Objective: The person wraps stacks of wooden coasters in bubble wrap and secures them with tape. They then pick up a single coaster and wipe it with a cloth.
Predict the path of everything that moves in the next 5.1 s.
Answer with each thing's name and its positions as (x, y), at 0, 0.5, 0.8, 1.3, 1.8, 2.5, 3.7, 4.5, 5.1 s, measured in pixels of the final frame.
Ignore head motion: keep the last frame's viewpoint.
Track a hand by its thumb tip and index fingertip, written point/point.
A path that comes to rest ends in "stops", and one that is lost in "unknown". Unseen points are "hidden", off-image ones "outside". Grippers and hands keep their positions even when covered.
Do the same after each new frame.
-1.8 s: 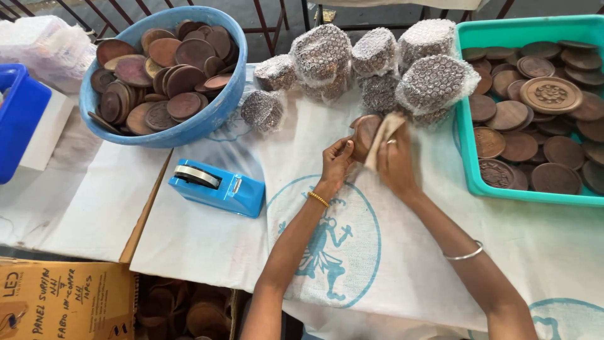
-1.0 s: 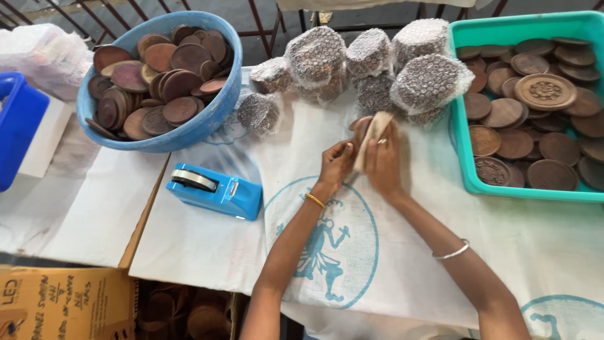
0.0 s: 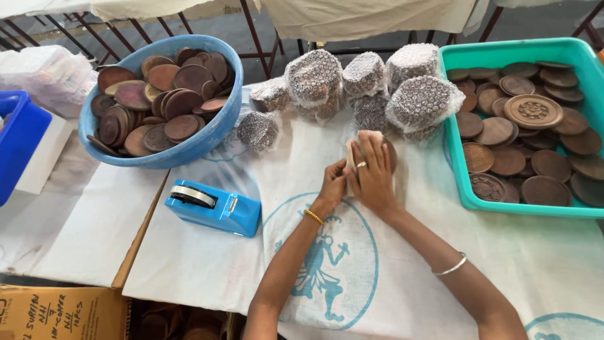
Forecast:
round dark wooden coaster: (374, 159) (373, 150) (374, 141) (363, 147) (373, 159) (373, 161) (376, 159) (352, 136) (357, 168)
beige wiping cloth: (363, 146) (389, 150) (380, 160) (386, 160) (395, 155) (391, 149) (405, 151) (359, 144) (375, 147)
left hand: (355, 168)/(359, 158) (347, 154)/(358, 149) (347, 155)/(356, 145) (340, 143)/(357, 133) (377, 166)/(368, 143) (382, 176)/(366, 148) (376, 168)/(365, 147) (346, 127)/(353, 122) (367, 142)/(360, 152)
right hand: (348, 165)/(356, 143) (403, 132)/(383, 153) (400, 150)/(385, 146) (393, 142)/(385, 136) (409, 132)/(385, 131) (392, 128)/(383, 127) (408, 124)/(383, 127) (356, 146)/(357, 121) (371, 125)/(356, 135)

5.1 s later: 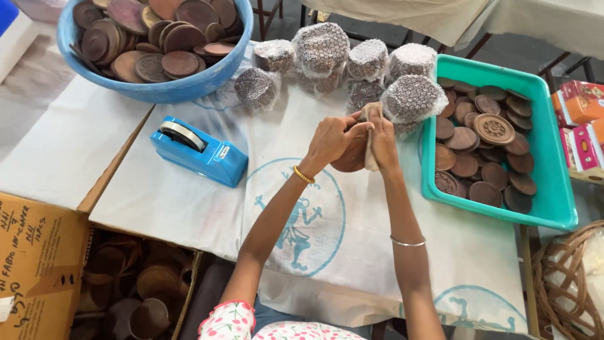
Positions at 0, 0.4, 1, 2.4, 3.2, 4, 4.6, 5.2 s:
round dark wooden coaster: (350, 148) (346, 144) (344, 145) (354, 129) (348, 135) (353, 136) (351, 137) (359, 134)
beige wiping cloth: (373, 132) (353, 139) (366, 137) (364, 125) (360, 132) (362, 128) (360, 137) (368, 127)
left hand: (367, 125)/(355, 133) (355, 116)/(344, 131) (353, 115)/(347, 131) (343, 104)/(365, 113) (348, 108)/(364, 113) (349, 106)/(368, 112) (350, 109)/(365, 112) (352, 108)/(371, 115)
right hand: (375, 110)/(356, 116) (367, 113)/(357, 105) (369, 113)/(354, 121) (364, 128)/(365, 110) (363, 144)/(362, 138) (358, 129)/(361, 119) (358, 144)/(359, 137) (369, 131)/(368, 121)

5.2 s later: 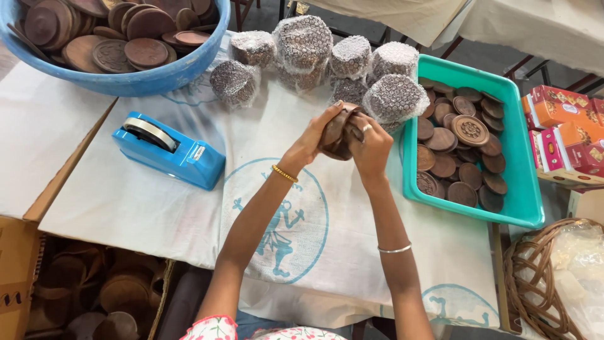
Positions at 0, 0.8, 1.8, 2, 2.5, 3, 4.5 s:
round dark wooden coaster: (340, 132) (322, 123) (318, 132) (330, 140) (336, 122) (337, 127) (362, 103)
beige wiping cloth: (350, 126) (355, 112) (313, 108) (337, 109) (354, 99) (348, 97) (360, 134)
left hand: (335, 105)/(351, 113) (313, 95)/(331, 98) (314, 110)/(328, 106) (328, 107)/(340, 118) (317, 100)/(333, 98) (316, 101)/(328, 95) (350, 130)/(358, 118)
right hand: (351, 129)/(351, 119) (354, 120)/(362, 110) (309, 140)/(317, 110) (334, 127)/(343, 101) (379, 110)/(365, 90) (377, 110)/(344, 106) (389, 112)/(351, 109)

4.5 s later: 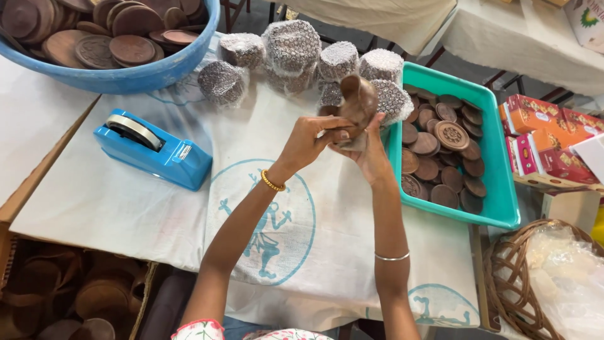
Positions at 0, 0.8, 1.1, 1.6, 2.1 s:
round dark wooden coaster: (357, 109) (321, 146) (334, 145) (340, 154) (337, 152)
beige wiping cloth: (355, 138) (535, 156) (569, 169) (538, 166) (503, 190)
left hand: (346, 134)/(354, 122) (326, 164)/(320, 163) (330, 167)/(335, 159) (341, 174)/(331, 165) (345, 168)/(337, 154)
right hand: (383, 118)/(346, 115) (519, 153)/(546, 150) (541, 169)/(590, 167) (544, 171)/(555, 160) (489, 138)/(507, 124)

